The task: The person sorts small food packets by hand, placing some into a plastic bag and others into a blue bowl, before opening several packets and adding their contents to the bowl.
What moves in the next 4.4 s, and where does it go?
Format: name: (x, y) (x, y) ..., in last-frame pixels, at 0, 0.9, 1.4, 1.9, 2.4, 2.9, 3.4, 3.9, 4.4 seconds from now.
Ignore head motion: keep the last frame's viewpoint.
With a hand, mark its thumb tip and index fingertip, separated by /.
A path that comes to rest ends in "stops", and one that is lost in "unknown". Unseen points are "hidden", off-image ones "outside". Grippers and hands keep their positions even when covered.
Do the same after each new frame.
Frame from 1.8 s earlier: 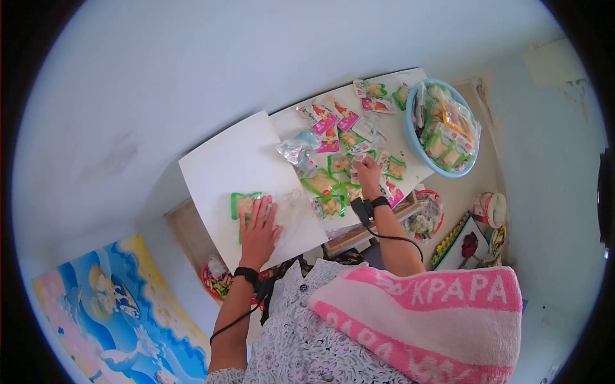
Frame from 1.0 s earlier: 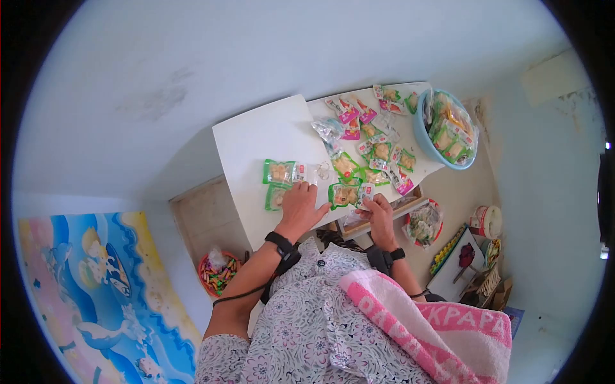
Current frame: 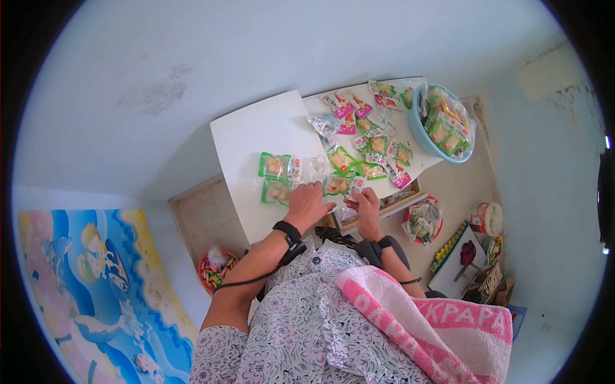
clear zip bag with green snack packets: (286, 179) (286, 183) (287, 184) (286, 192) (284, 191) stops
green snack packet: (343, 185) (299, 189) (293, 194) hidden hidden hidden hidden hidden hidden
green snack packet: (380, 146) (380, 146) (380, 146) (380, 146) (380, 146) (380, 146) (380, 146) (378, 148) (401, 163)
left hand: (331, 203)/(317, 194) (325, 196)/(322, 191) (267, 194)/(256, 185) (288, 200)/(258, 185) (281, 192)/(257, 178) (272, 186)/(253, 178) (257, 184)/(245, 177) (255, 182)/(248, 179) (417, 234)/(420, 192)
right hand: (356, 190)/(358, 197) (321, 192)/(319, 192) (310, 199)/(316, 202) (298, 219)/(300, 217) (307, 208)/(310, 208) (342, 191)/(342, 193) (378, 162)/(387, 164) (380, 158)/(384, 160) (409, 158)/(412, 155)

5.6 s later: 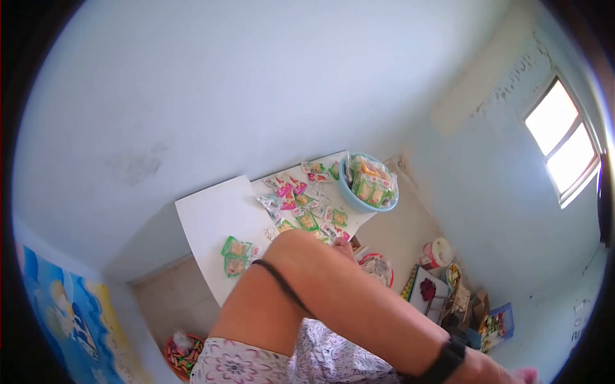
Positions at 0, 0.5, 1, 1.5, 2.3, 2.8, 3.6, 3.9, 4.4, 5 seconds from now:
clear zip bag with green snack packets: (240, 256) (240, 256) (240, 256) (246, 256) (244, 253) (257, 251) (255, 255) (255, 256) (256, 257) (243, 239)
green snack packet: hidden (313, 261) (308, 253) (295, 258) (253, 244) (253, 244) (249, 244) (248, 245) hidden hidden
left hand: outside (460, 342)/(466, 331) (325, 281)/(336, 276) (270, 267)/(258, 251) (274, 251)/(271, 251) (247, 267)/(235, 241) (242, 269)/(238, 256) (242, 271)/(240, 259) (243, 275)/(242, 260) (240, 277)/(229, 259)
right hand: (327, 248)/(332, 249) (318, 258)/(323, 259) (317, 254)/(322, 253) (309, 261)/(311, 258) (266, 251)/(264, 246) (266, 245)/(268, 238) (264, 250)/(265, 250) (264, 248)/(266, 251) (290, 246)/(300, 236) (244, 232)/(237, 220)

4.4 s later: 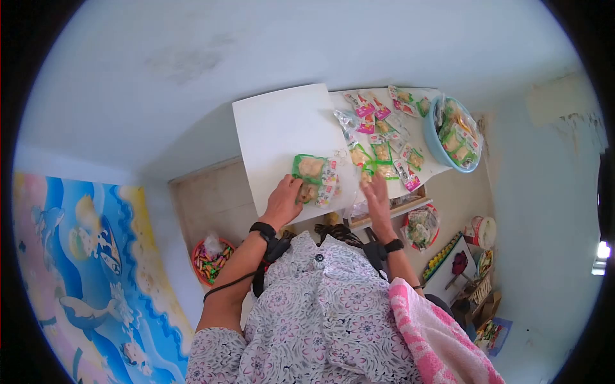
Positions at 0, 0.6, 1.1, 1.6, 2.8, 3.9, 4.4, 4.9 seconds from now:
clear zip bag with green snack packets: (317, 180) (308, 161) (295, 179) (287, 168) (307, 182) (297, 181) (299, 162) (301, 163)
left hand: (299, 202)/(301, 185) (295, 204)/(286, 181) (295, 196)/(280, 158) (286, 175)/(283, 164) (296, 213)/(291, 184) (286, 176)/(288, 168) (276, 158)/(283, 152) (279, 154)/(285, 151)
right hand: (364, 184)/(376, 173) (315, 157)/(310, 140) (307, 166)/(290, 155) (331, 163)/(339, 143) (318, 205)/(312, 181) (320, 168)/(314, 161) (331, 146)/(326, 145) (334, 148)/(330, 146)

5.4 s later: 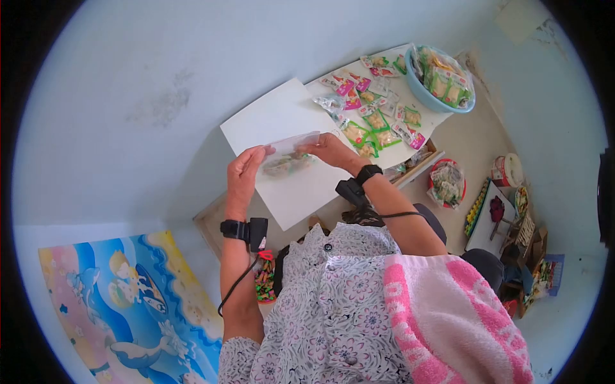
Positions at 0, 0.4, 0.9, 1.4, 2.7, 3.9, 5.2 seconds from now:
clear zip bag with green snack packets: (289, 158) (288, 158) (287, 156) (287, 158) (299, 165) (333, 150) (416, 45)
left hand: (262, 151)/(270, 148) (275, 174)/(256, 147) (274, 164)/(278, 164) (266, 160)/(259, 150) (284, 175)/(286, 162) (334, 151)/(330, 146) (425, 39)/(418, 40)
right hand: (300, 149)/(297, 142) (305, 148)/(300, 152) (302, 143)/(300, 152) (303, 140)/(311, 150) (318, 141)/(322, 146) (350, 139)/(346, 139) (447, 150)/(443, 150)

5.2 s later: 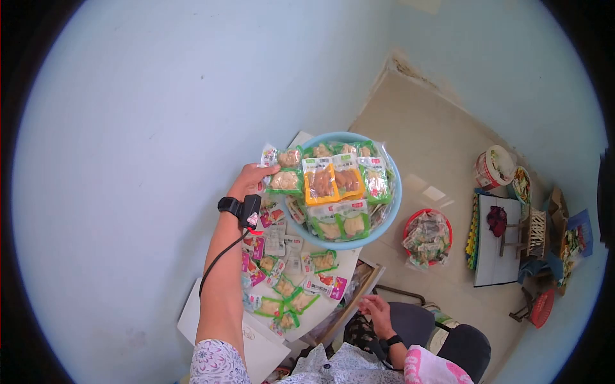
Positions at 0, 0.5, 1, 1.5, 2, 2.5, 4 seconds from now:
left hand: (279, 167)/(276, 169) (298, 180)/(281, 160) (306, 182)/(297, 163) (247, 245)/(243, 232) (238, 358)/(238, 351) (245, 368)/(241, 360) outside/(236, 382)
right hand: (366, 301)/(364, 299) (365, 300)/(362, 300) (357, 306)/(353, 305) (346, 322)/(343, 321) (328, 349)/(328, 346) (328, 336)/(328, 329) outside/(259, 378)

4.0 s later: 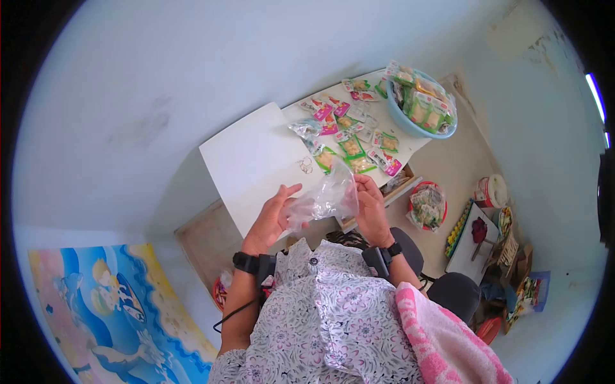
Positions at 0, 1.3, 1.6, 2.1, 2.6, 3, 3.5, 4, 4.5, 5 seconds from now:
empty clear zip bag: (325, 199) (288, 199) (272, 202) (268, 200) (264, 194) (272, 189) (280, 188) (280, 189) (278, 188) (267, 191)
green snack packet: hidden hidden hidden (335, 174) (335, 174) (335, 174) (335, 174) (335, 174) (349, 162) (316, 161)
left hand: (286, 189)/(303, 188) (255, 210)/(253, 193) (235, 194)/(244, 194) (233, 191)/(245, 195) (234, 186)/(223, 178) (296, 176)/(291, 187) (303, 184)/(298, 187) (310, 182)/(298, 188) (306, 181)/(295, 186) (317, 173)/(315, 167)
right hand: (355, 192)/(354, 178) (337, 184)/(329, 192) (320, 179)/(314, 190) (305, 184)/(308, 180) (300, 183)/(303, 180) (296, 188)/(294, 181) (339, 174)/(340, 172) (345, 181)/(340, 169) (347, 167)/(350, 165) (324, 174)/(319, 169)

